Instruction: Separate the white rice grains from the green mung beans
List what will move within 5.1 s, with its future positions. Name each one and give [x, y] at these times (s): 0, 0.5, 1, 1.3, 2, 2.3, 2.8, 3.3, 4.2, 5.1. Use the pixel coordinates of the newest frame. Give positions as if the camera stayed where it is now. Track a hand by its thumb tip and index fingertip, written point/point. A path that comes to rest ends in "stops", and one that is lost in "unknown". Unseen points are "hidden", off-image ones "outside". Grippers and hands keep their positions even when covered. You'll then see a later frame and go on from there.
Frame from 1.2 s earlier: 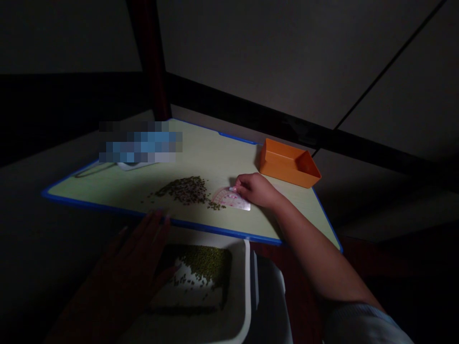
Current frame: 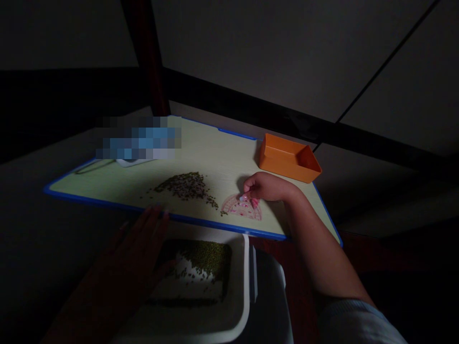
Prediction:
left hand: [170, 256]/[168, 220] [173, 259]/[168, 220] [174, 259]/[168, 220] [173, 258]/[168, 220] [171, 257]/[169, 221] [171, 259]/[167, 220] [176, 262]/[169, 220] stops
right hand: [246, 199]/[249, 201] [244, 199]/[252, 200] [247, 202]/[254, 204] [245, 202]/[252, 204] [243, 202]/[251, 204] [245, 197]/[253, 200] [250, 200]/[256, 201] [245, 204]/[252, 205] [242, 206]/[249, 206] [243, 208]/[250, 208]

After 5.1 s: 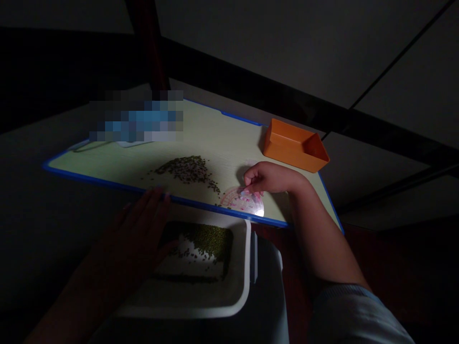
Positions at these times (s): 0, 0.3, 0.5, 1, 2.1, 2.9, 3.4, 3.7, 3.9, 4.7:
pink transparent protractor: [242, 201] [242, 201] [242, 201] [242, 201] [240, 196] [245, 191] [245, 191] [245, 195] [244, 193] [240, 195]
right hand: [245, 194]/[252, 194] [244, 195]/[251, 194] [244, 195]/[251, 194] [243, 194]/[252, 194] [240, 190]/[249, 192] [246, 184]/[254, 186] [245, 185]/[253, 188] [247, 188]/[254, 191] [246, 187]/[253, 189] [240, 190]/[249, 191]

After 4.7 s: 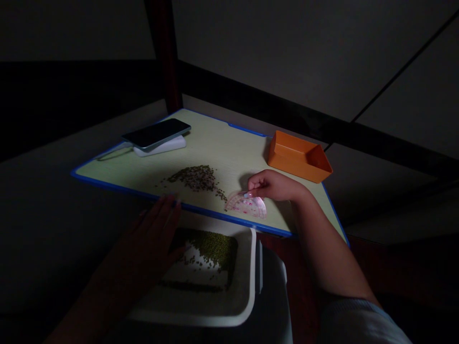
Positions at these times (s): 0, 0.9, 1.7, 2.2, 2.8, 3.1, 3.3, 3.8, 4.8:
pink transparent protractor: [246, 204] [246, 204] [162, 129] [188, 120] [253, 203] [251, 207] [251, 205] [224, 217] [225, 220]
left hand: [184, 246]/[181, 208] [185, 245]/[180, 208] [178, 244]/[181, 209] [173, 245]/[180, 209] [180, 237]/[178, 205] [177, 243]/[177, 208] stops
right hand: [246, 198]/[255, 199] [247, 197]/[255, 197] [167, 120]/[181, 133] [191, 113]/[206, 131] [264, 191]/[262, 201] [268, 201]/[265, 213] [267, 203]/[265, 213] [231, 228]/[230, 236] [234, 236]/[229, 225]

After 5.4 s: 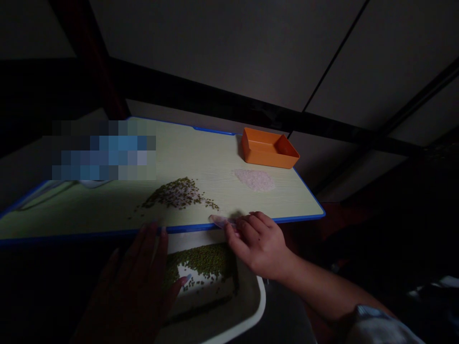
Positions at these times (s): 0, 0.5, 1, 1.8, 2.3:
pink transparent protractor: [223, 222] [233, 212] [230, 214] [239, 193] [231, 197]
right hand: [236, 232]/[227, 228] [244, 221]/[236, 217] [244, 223]/[235, 219] [248, 201]/[241, 195] [243, 206]/[235, 199]

